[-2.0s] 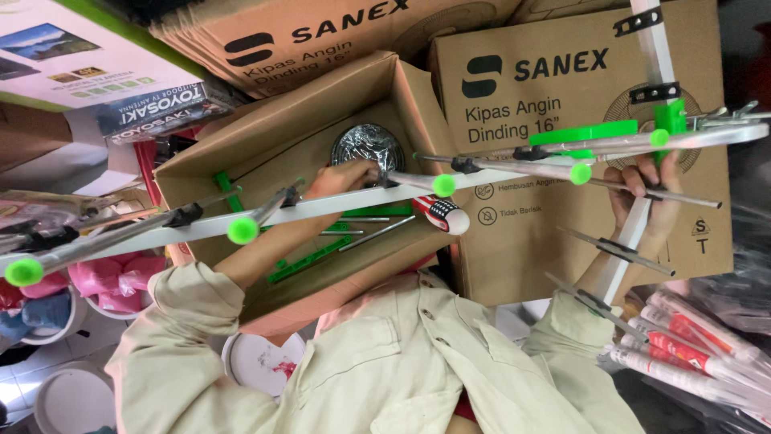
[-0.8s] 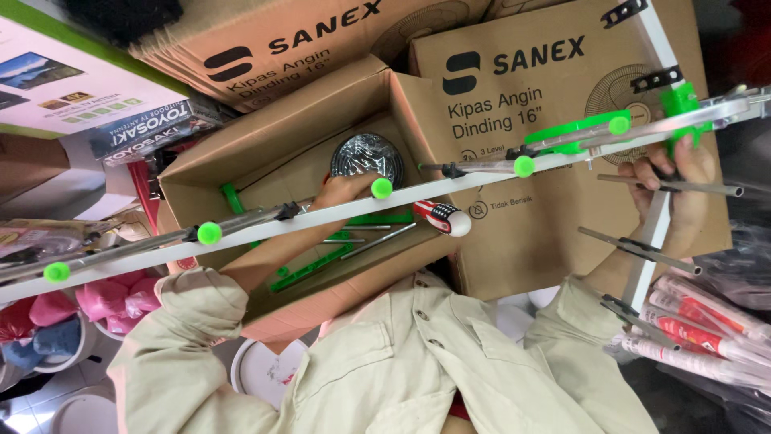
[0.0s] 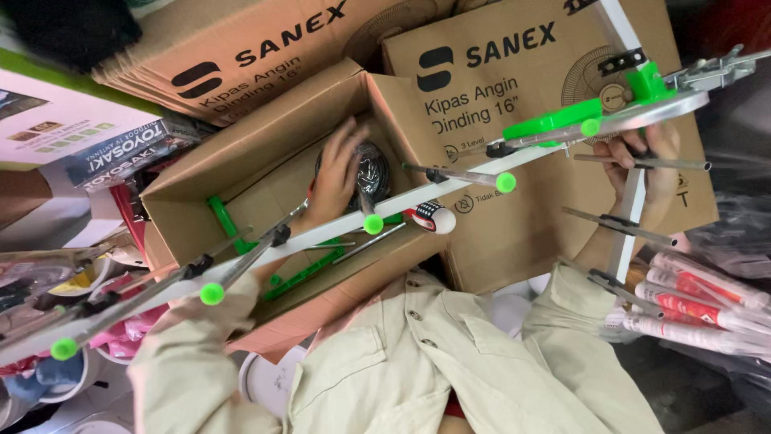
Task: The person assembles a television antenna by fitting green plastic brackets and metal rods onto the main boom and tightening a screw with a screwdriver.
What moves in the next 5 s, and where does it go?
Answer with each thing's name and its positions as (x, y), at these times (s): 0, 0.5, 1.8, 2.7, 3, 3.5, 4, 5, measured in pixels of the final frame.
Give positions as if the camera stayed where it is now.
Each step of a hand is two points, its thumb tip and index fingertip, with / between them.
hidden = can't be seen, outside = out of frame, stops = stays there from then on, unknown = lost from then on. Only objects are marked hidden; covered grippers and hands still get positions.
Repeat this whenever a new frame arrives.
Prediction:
silver TV antenna with green fittings: (438, 188) (445, 168) (462, 116) (478, 136) (501, 125) (461, 128) (432, 107) (417, 114)
left hand: (363, 159)/(365, 129) (413, 163)/(410, 122) (363, 102)/(383, 94) (397, 143)/(401, 94) (412, 135)/(404, 85) (379, 153)/(364, 118) (353, 125)/(342, 91) (352, 121)/(344, 93)
right hand: (663, 122)/(639, 130) (672, 118)/(648, 129) (729, 115)/(697, 99) (686, 122)/(670, 118) (753, 99)/(763, 72) (630, 88)/(659, 59) (545, 104)/(544, 77) (583, 118)/(582, 112)

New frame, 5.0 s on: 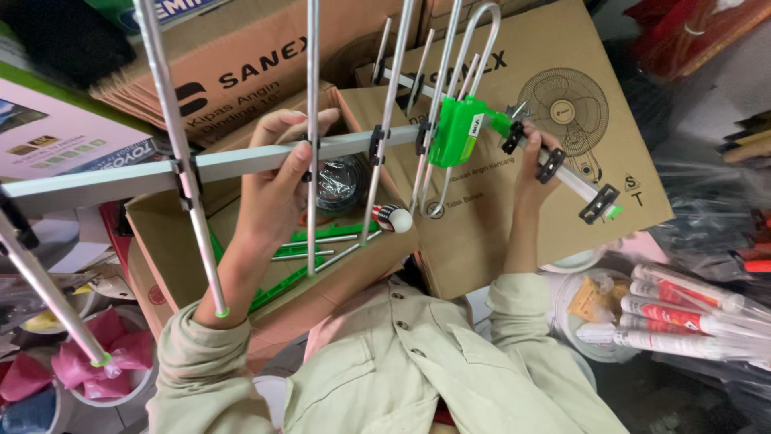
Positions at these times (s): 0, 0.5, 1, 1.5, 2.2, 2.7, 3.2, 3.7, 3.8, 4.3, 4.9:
silver TV antenna with green fittings: (377, 140) (369, 133) (380, 91) (386, 111) (379, 134) (391, 132) (397, 138) (399, 142) (400, 145) (386, 105) (395, 139)
stars-and-stripes screwdriver: (388, 216) (388, 216) (388, 216) (388, 216) (388, 216) (388, 216) (388, 216) (388, 216) (388, 216) (388, 216) (392, 240)
left hand: (308, 142)/(301, 120) (280, 120)/(283, 89) (272, 21)/outside (290, 46)/(297, 35) (279, 78)/(284, 77) (288, 70)/(295, 72) (294, 73)/(303, 73) (298, 84)/(307, 83) (294, 88)/(305, 77) (318, 97)/(333, 77) (302, 114)/(318, 96)
right hand: (534, 138)/(533, 134) (534, 125)/(530, 127) (514, 137)/(525, 113) (514, 145)/(515, 125) (515, 147)/(514, 130) (510, 152)/(518, 125) (529, 151)/(527, 134) (521, 154)/(525, 133) (524, 152)/(528, 135) (535, 181)/(547, 162) (425, 271)/(390, 242)

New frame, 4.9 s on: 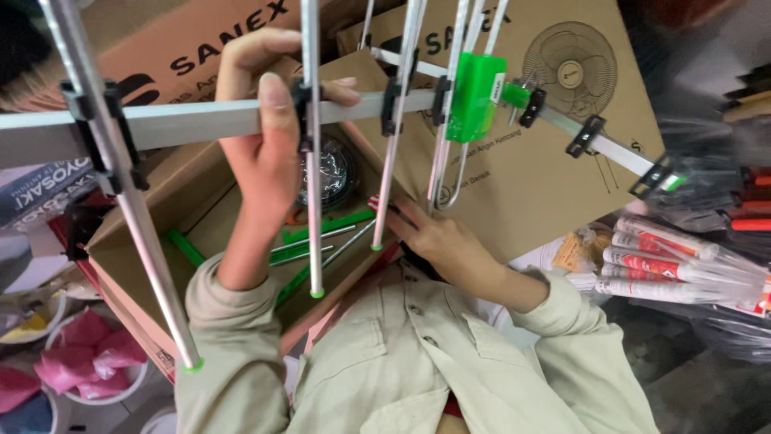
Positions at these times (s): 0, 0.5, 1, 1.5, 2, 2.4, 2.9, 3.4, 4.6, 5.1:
silver TV antenna with green fittings: (393, 104) (363, 89) (328, 116) (309, 131) (300, 143) (308, 145) (301, 161) (298, 199) (303, 217) (297, 235)
stars-and-stripes screwdriver: (388, 211) (555, 263) (641, 158) (539, 148) (544, 148) (561, 160) (552, 161) (630, 41) outside outside
left hand: (272, 80)/(289, 51) (240, 42)/(265, 34) (154, 96)/(220, 76) (142, 151)/(197, 105) (375, 243)/(374, 233) (456, 111)/(455, 100) (472, 94)/(472, 97) (475, 132)/(466, 130) (481, 140)/(473, 128) (461, 156)/(458, 154)
right hand: (423, 236)/(384, 210) (612, 294)/(634, 222) (611, 163)/(621, 136) (532, 157)/(518, 136) (525, 161)/(523, 138) (534, 177)/(536, 147) (528, 188)/(528, 163) (689, 31)/(682, 4) outside outside

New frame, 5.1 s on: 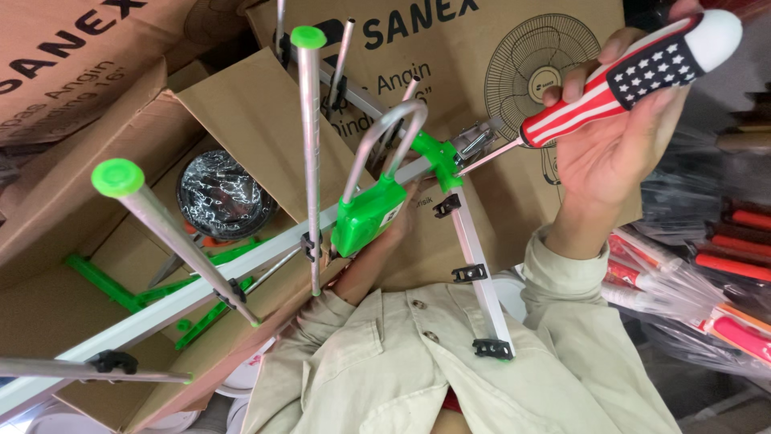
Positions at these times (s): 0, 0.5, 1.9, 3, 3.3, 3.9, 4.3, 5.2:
silver TV antenna with green fittings: (224, 274) (224, 274) (229, 278) (249, 274) (250, 275) (250, 273) (248, 269) (263, 270)
stars-and-stripes screwdriver: (600, 96) (586, 87) (586, 126) (590, 102) (587, 89) (590, 82) (579, 75) (601, 110)
left hand: (417, 185)/(415, 181) (434, 185)/(421, 159) (439, 189)/(426, 163) (446, 195)/(449, 190) (452, 196)/(452, 188) (448, 193)/(450, 188) (450, 194)/(450, 189) (445, 194)/(446, 182)
right hand: (670, 93)/(678, 37) (644, 87)/(654, 22) (711, 91)/(691, 60) (658, 92)/(697, 7) (613, 105)/(713, 14) (685, 72)/outside (677, 56)/outside (734, 92)/(680, 41)

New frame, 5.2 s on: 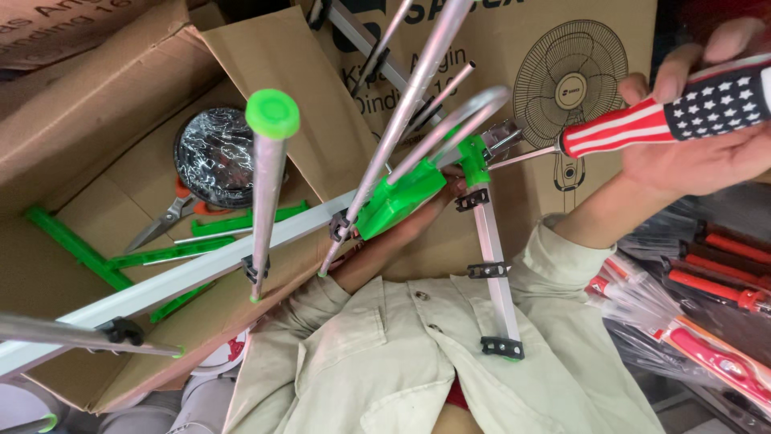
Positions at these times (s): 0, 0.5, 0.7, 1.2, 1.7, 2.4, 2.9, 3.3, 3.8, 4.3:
stars-and-stripes screwdriver: (644, 123) (647, 134) (637, 108) (640, 95) (639, 101) stops
left hand: (456, 188)/(459, 176) (467, 187)/(468, 181) (463, 188)/(463, 183) (465, 186)/(468, 184) (463, 182)/(465, 193) (444, 173)/(454, 182) (432, 177)/(460, 179) (433, 181)/(458, 182) (441, 180)/(446, 183) (460, 186)/(467, 188)
right hand: outside/(739, 66) outside/(743, 86) outside/(759, 63) (743, 50)/outside (739, 71)/outside (737, 75)/outside (734, 81)/outside (732, 84)/outside (734, 89)/outside (736, 93)/outside

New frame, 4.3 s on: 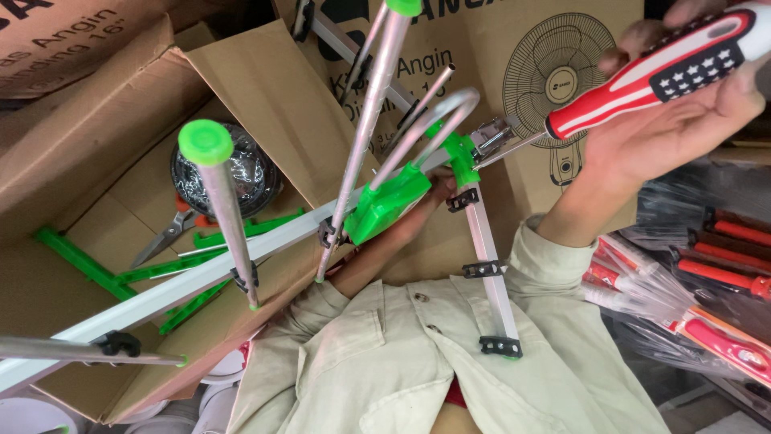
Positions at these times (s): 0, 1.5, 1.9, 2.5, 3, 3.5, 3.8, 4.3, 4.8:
silver TV antenna with green fittings: (242, 254) (256, 255) (264, 251) (258, 254) (254, 256) (257, 256) (268, 257) stops
stars-and-stripes screwdriver: (626, 92) (610, 95) (624, 97) (626, 120) (633, 108) (633, 106) (638, 108) (623, 96) (601, 81)
left hand: (452, 184)/(459, 185) (460, 186)/(458, 168) (465, 184)/(463, 163) (456, 183)/(459, 162) (460, 185)/(462, 167) (462, 184)/(465, 165) (464, 185)/(470, 170) (465, 186)/(467, 175) (464, 188)/(468, 167)
right hand: (718, 77)/(770, 27) (767, 90)/(711, 25) (749, 84)/(695, 16) (770, 105)/(725, 45) (752, 84)/(690, 67) (749, 67)/(685, 69) (756, 72)/(692, 78) (749, 52)/(678, 59) (747, 53)/(663, 44)

